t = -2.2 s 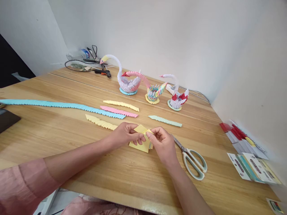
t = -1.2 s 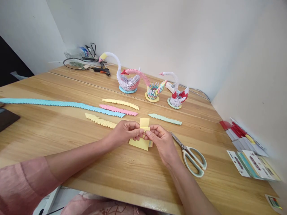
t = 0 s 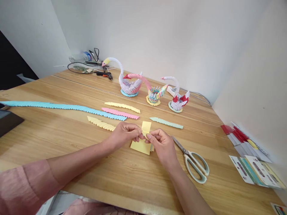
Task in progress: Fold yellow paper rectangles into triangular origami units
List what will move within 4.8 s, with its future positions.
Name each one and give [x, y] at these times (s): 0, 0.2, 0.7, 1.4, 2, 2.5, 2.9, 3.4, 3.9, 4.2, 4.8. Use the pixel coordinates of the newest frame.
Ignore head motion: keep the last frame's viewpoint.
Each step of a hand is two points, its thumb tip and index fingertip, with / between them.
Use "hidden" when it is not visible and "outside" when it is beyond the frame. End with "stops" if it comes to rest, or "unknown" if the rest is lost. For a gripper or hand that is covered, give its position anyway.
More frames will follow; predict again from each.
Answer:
small folded yellow paper: [146, 129] [147, 129] [148, 139] [144, 139] [145, 140] [145, 137] [147, 141] [147, 130] [147, 131] [149, 135] [149, 137]
left hand: [143, 131]/[143, 138] [144, 131]/[144, 138] [145, 140]/[141, 143] [145, 135]/[141, 143] [147, 135]/[142, 142] [144, 133]/[142, 141] [146, 142]/[143, 148] [146, 133]/[145, 140] [146, 136]/[145, 145] [145, 138]/[142, 146] [149, 141]/[145, 148]
right hand: [146, 134]/[148, 136] [147, 134]/[149, 136] [148, 138]/[147, 136] [152, 136]/[148, 136] [154, 138]/[145, 139] [150, 134]/[147, 137] [148, 140]/[148, 143] [149, 135]/[150, 138] [150, 133]/[151, 135] [153, 132]/[151, 131] [151, 132]/[152, 137]

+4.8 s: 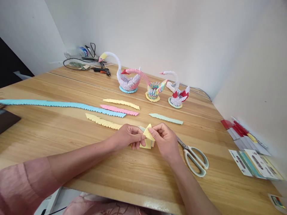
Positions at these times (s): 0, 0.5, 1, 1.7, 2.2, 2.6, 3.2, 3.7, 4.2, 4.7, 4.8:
small folded yellow paper: [148, 133] [149, 133] [149, 137] [146, 129] [143, 129] [141, 134] [142, 132] [141, 131] [140, 135] [142, 133] [142, 133]
left hand: [148, 136]/[144, 143] [149, 136]/[146, 143] [146, 138]/[144, 146] [144, 124]/[146, 123] [145, 128]/[140, 133] [149, 134]/[142, 139] [148, 131]/[143, 136] [147, 128]/[141, 136] [147, 133]/[140, 139] [146, 134]/[142, 140] [145, 134]/[141, 140]
right hand: [150, 128]/[152, 133] [150, 129]/[154, 134] [148, 130]/[150, 134] [152, 130]/[152, 130] [152, 130]/[148, 123] [148, 130]/[149, 140] [149, 131]/[148, 132] [152, 131]/[150, 130] [151, 136]/[145, 137] [148, 133]/[148, 136] [148, 133]/[148, 136]

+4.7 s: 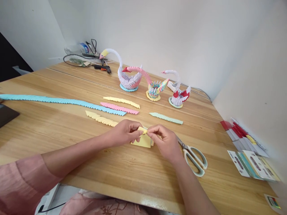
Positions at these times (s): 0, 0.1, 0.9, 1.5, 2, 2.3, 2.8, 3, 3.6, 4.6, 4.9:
small folded yellow paper: [142, 131] [142, 131] [147, 130] [152, 130] [151, 131] [151, 130] [151, 132] [153, 132] [154, 132] [151, 133] [150, 132]
right hand: [149, 132]/[148, 135] [148, 132]/[149, 134] [150, 129]/[147, 125] [153, 127]/[155, 138] [151, 128]/[154, 139] [151, 128]/[155, 139] [150, 129]/[152, 139] [149, 130]/[152, 139] [150, 130]/[154, 141] [154, 126]/[152, 140] [152, 128]/[152, 141]

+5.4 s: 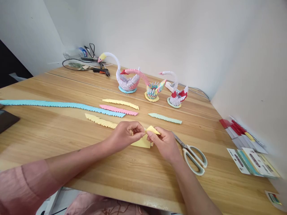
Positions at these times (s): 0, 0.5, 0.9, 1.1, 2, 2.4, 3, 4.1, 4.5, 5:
small folded yellow paper: [152, 130] [153, 130] [147, 130] [147, 128] [148, 129] [149, 127] [149, 130] [153, 126] [152, 128] [151, 130]
right hand: [148, 132]/[149, 139] [150, 130]/[150, 138] [152, 128]/[152, 136] [151, 127]/[150, 134] [154, 127]/[152, 121] [153, 127]/[154, 117] [147, 132]/[149, 121] [150, 129]/[153, 126] [149, 130]/[149, 120] [148, 131]/[147, 124]

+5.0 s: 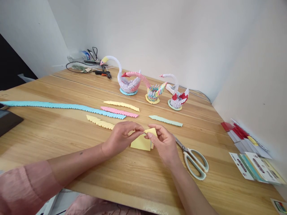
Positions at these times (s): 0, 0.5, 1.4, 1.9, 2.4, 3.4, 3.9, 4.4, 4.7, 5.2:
small folded yellow paper: [151, 132] [151, 133] [149, 128] [148, 131] [148, 130] [147, 131] [147, 132] [146, 135] stops
left hand: [143, 131]/[143, 134] [143, 131]/[142, 134] [143, 131]/[140, 137] [146, 131]/[142, 135] [147, 131]/[145, 123] [148, 135]/[150, 127] [148, 135]/[150, 128] [146, 133]/[152, 136] [147, 134]/[150, 132] [148, 136]/[144, 134]
right hand: [148, 133]/[148, 126] [147, 134]/[146, 128] [156, 128]/[150, 125] [150, 131]/[147, 128] [150, 132]/[147, 125] [151, 132]/[147, 127] [148, 133]/[146, 129] [148, 133]/[146, 131] [149, 133]/[147, 132] [151, 134]/[148, 133]

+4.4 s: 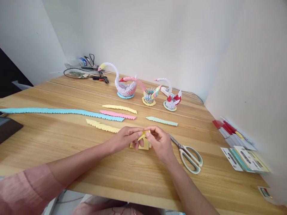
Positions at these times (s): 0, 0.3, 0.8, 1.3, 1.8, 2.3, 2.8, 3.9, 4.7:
left hand: [144, 133]/[149, 136] [144, 134]/[148, 132] [146, 135]/[142, 134] [145, 133]/[144, 135] [142, 136]/[148, 129] [142, 132]/[146, 127] [140, 132]/[146, 130] [140, 133]/[148, 125] [141, 136]/[150, 128]
right hand: [146, 133]/[144, 131] [147, 132]/[145, 132] [148, 133]/[145, 132] [149, 132]/[147, 131] [143, 135]/[142, 132] [145, 134]/[144, 131] [144, 134]/[143, 136] [146, 131]/[145, 138] [145, 134]/[148, 141]

